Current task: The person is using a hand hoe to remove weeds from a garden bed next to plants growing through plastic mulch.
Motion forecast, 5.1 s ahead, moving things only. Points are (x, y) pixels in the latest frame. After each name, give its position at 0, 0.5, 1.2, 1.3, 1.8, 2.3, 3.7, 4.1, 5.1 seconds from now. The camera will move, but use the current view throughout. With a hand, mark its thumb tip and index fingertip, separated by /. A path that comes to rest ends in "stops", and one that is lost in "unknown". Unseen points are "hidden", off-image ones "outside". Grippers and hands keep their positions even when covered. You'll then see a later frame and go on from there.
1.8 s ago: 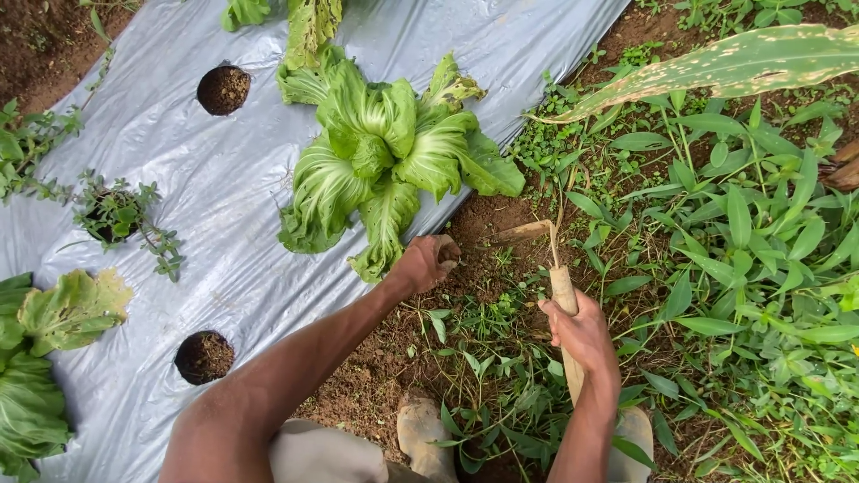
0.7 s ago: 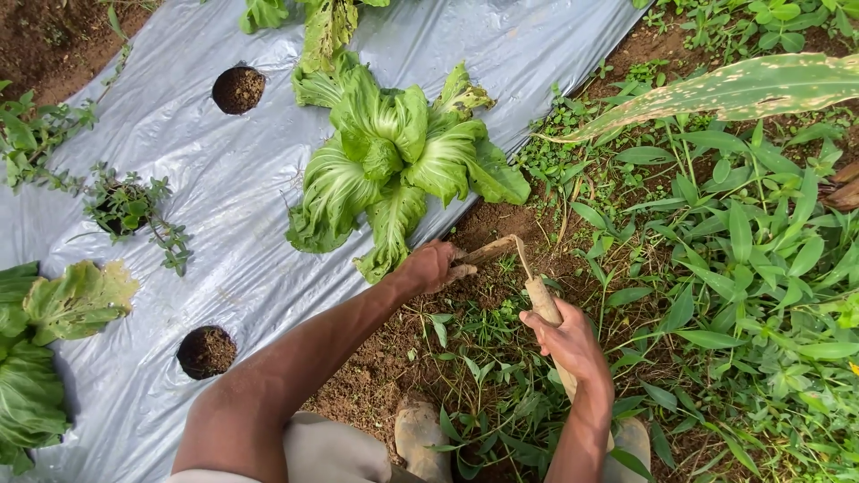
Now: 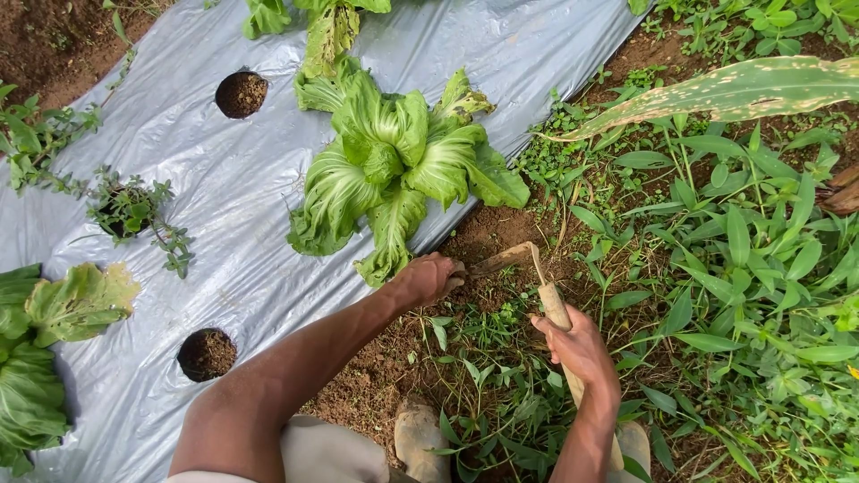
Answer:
hand hoe with wooden handle: (556, 311) (532, 322) (530, 321) (531, 322) (535, 322) (546, 316) (557, 309) (572, 302) (547, 316)
left hand: (463, 282)/(444, 287) (483, 262)/(471, 276) (478, 263)/(464, 271) (475, 262)/(463, 271) (474, 267)/(465, 269) (476, 274)/(468, 276) (484, 261)/(469, 252) (465, 265)/(455, 263) (482, 293)/(471, 272)
right hand: (539, 325)/(544, 329) (515, 333)/(519, 334) (510, 334)/(518, 337) (511, 334)/(518, 336) (516, 335)/(523, 337) (528, 328)/(532, 328) (534, 317)/(539, 321) (552, 307)/(555, 312) (536, 292)/(534, 308)

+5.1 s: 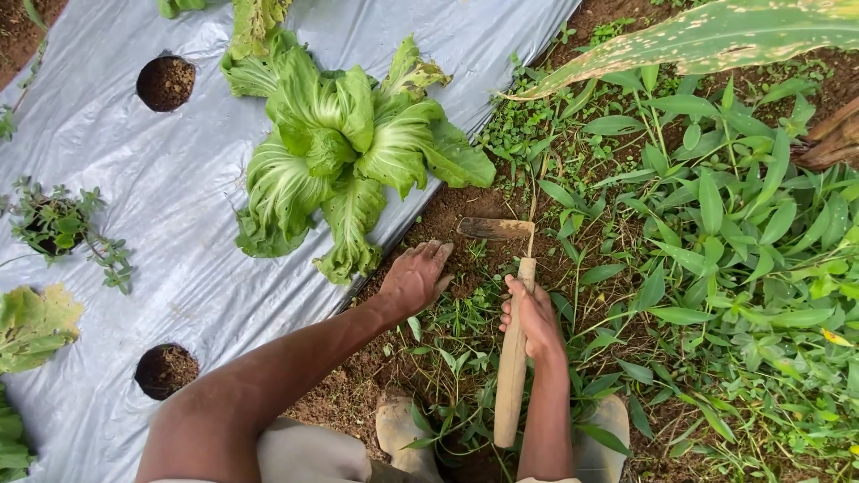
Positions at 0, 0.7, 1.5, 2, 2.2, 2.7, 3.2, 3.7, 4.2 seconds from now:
hand hoe with wooden handle: (521, 298) (507, 284) (531, 324) (546, 376) (587, 395) (667, 388) (661, 454) (561, 471) (496, 402)
bunch of uprooted weeds: (470, 365) (470, 365) (470, 365) (470, 365) (470, 365) (470, 365) (470, 365) (493, 305) (489, 305)
left hand: (453, 279)/(441, 257) (458, 260)/(451, 230) (441, 313)/(432, 268) (446, 376)/(441, 365) (476, 364)/(465, 355) (526, 386)/(508, 383) outside/(512, 466) (458, 381)/(465, 370) (446, 386)/(389, 297)
right hand: (507, 274)/(507, 290) (498, 257)/(499, 269) (514, 306)/(518, 307) (539, 359)/(541, 355) (589, 370)/(583, 369) (655, 364)/(653, 364) (653, 431)/(648, 423) (574, 452)/(566, 449) (506, 385)/(503, 388)

